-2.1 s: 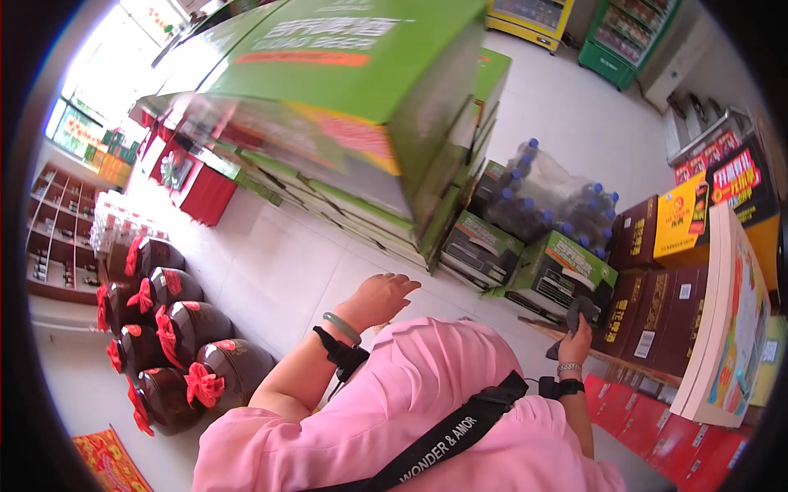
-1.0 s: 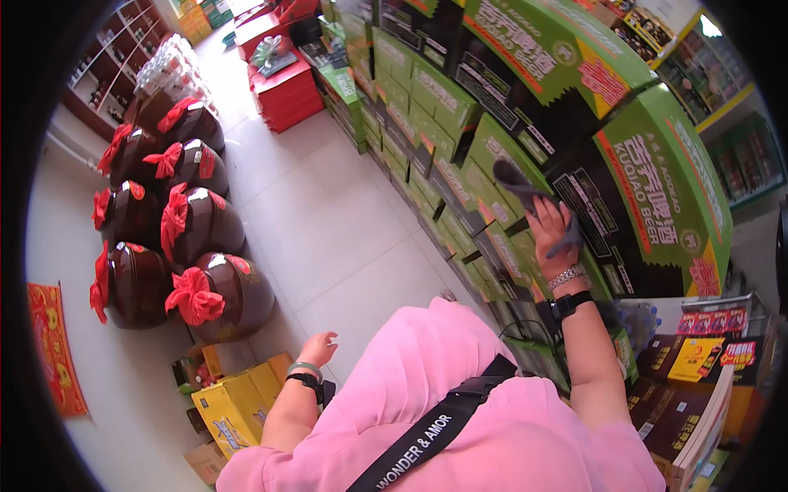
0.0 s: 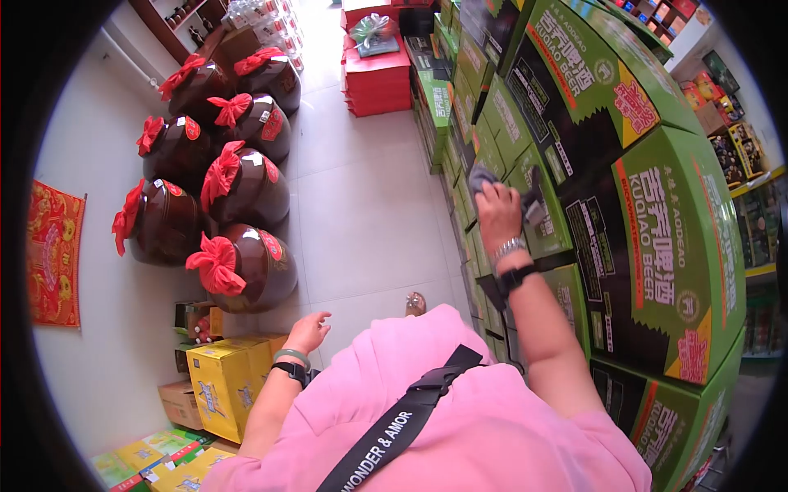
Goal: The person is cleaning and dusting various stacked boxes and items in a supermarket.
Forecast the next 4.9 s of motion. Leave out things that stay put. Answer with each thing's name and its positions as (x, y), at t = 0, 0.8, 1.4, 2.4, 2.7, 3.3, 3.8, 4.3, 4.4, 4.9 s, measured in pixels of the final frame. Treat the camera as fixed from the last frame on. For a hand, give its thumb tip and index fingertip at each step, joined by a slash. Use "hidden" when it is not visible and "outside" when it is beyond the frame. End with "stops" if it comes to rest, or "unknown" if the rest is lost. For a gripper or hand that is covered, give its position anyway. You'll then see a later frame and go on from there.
gray cleaning cloth: (488, 182) (501, 266) (458, 9) outside outside (455, 77) outside outside outside outside
left hand: (328, 328)/(329, 316) (321, 320)/(320, 311) (298, 242)/(299, 234) (284, 193)/(287, 188) (292, 158)/(295, 153) (295, 153)/(296, 152) outside outside outside outside
right hand: (482, 204)/(481, 199) (487, 275)/(487, 274) (468, 39)/(459, 25) outside outside (445, 82)/(445, 84) outside outside outside outside

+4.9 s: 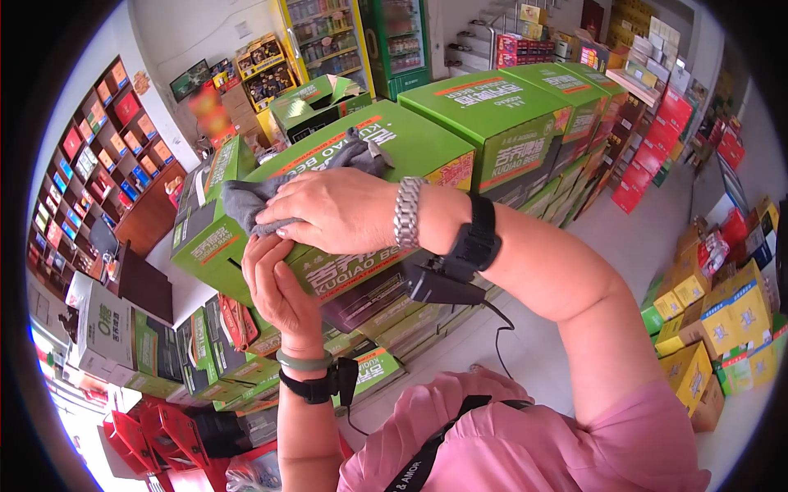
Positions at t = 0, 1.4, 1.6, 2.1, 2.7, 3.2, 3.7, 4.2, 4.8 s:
gray cleaning cloth: (277, 197) (463, 107) (504, 105) (456, 84) (554, 100) (577, 82) (542, 74) (558, 89) (552, 66)
left hand: (277, 260)/(286, 242) (420, 161)/(414, 146) (414, 160)/(409, 152) (414, 156)/(410, 152) (408, 156)/(407, 152) (406, 153)/(401, 153) (405, 159)/(400, 152) (411, 157)/(396, 154) (537, 117)/(519, 101)
right hand: (287, 235)/(271, 218) (483, 123)/(458, 114) (530, 112)/(510, 103) (468, 98)/(445, 88) (574, 113)/(558, 100) (588, 84)/(580, 74) (552, 79)/(539, 69) (575, 94)/(558, 85) (559, 72)/(549, 61)

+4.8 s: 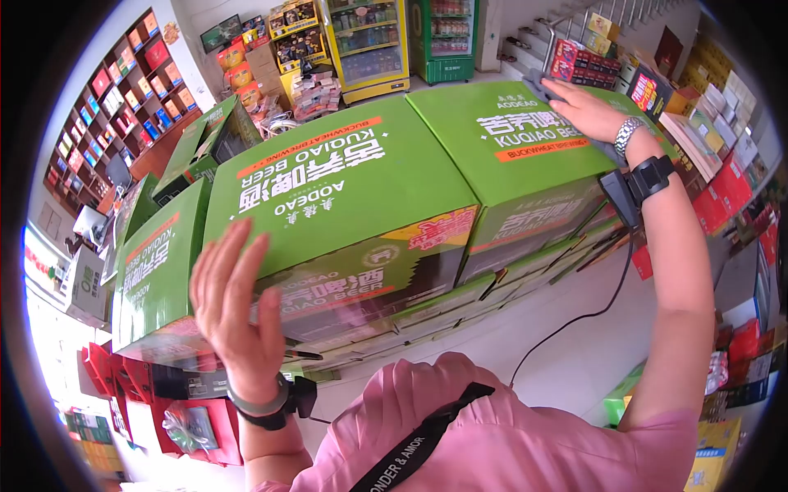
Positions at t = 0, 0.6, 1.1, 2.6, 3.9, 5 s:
gray cleaning cloth: (544, 90) (522, 180) (651, 126) (570, 160) (678, 185) (626, 219)
left hand: (273, 280)/(258, 238) (298, 258)/(286, 229) (296, 259)/(281, 230) (305, 269)/(291, 231) (559, 197)/(552, 163) (558, 185)/(546, 162)
right hand: (551, 102)/(543, 80) (559, 195)/(532, 174) (659, 135)/(651, 125) (589, 184)/(583, 164) (655, 199)/(667, 183) (605, 238)/(620, 215)

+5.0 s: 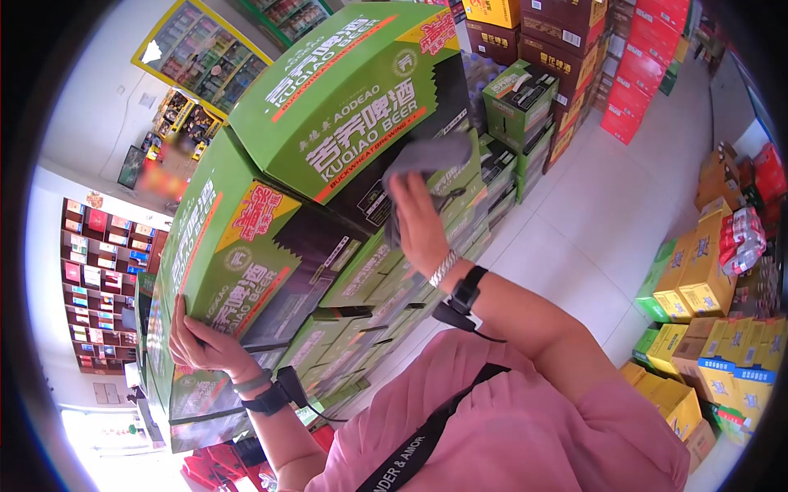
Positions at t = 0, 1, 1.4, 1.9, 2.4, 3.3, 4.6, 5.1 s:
gray cleaning cloth: (425, 162) (590, 356) (592, 348) (617, 252) (636, 203) (690, 143) (603, 33) outside
left hand: (185, 317)/(179, 299) (424, 262)/(359, 237) (458, 205)/(440, 150) (555, 147)/(565, 97) (594, 118)/(603, 82) (617, 40)/(600, 13) (584, 14)/(566, 2) (589, 5)/outside
right hand: (407, 209)/(397, 173) (595, 347)/(590, 328) (596, 347)/(592, 327) (624, 246)/(622, 227) (652, 183)/(642, 185) (694, 129)/(687, 131) (609, 41)/(603, 37) (616, 4)/outside

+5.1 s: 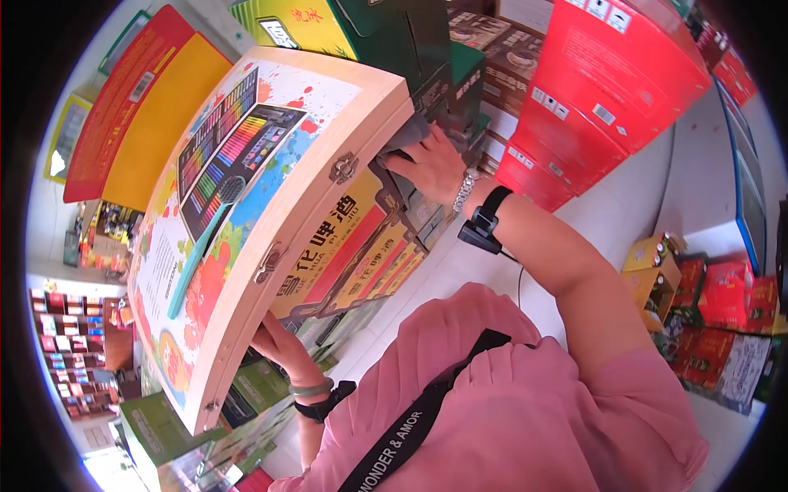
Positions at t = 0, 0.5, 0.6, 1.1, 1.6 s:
gray cleaning cloth: (406, 138) (469, 139) (479, 128) hidden (578, 149)
left hand: (258, 309)/(236, 304) (276, 316)/(234, 318) (275, 314)/(234, 319) (274, 301)/(235, 317) (279, 302)/(235, 316)
right hand: (404, 166)/(385, 164) (456, 174)/(444, 164) (477, 155)/(467, 141) (686, 38)/(671, 7) (572, 166)/(565, 155)

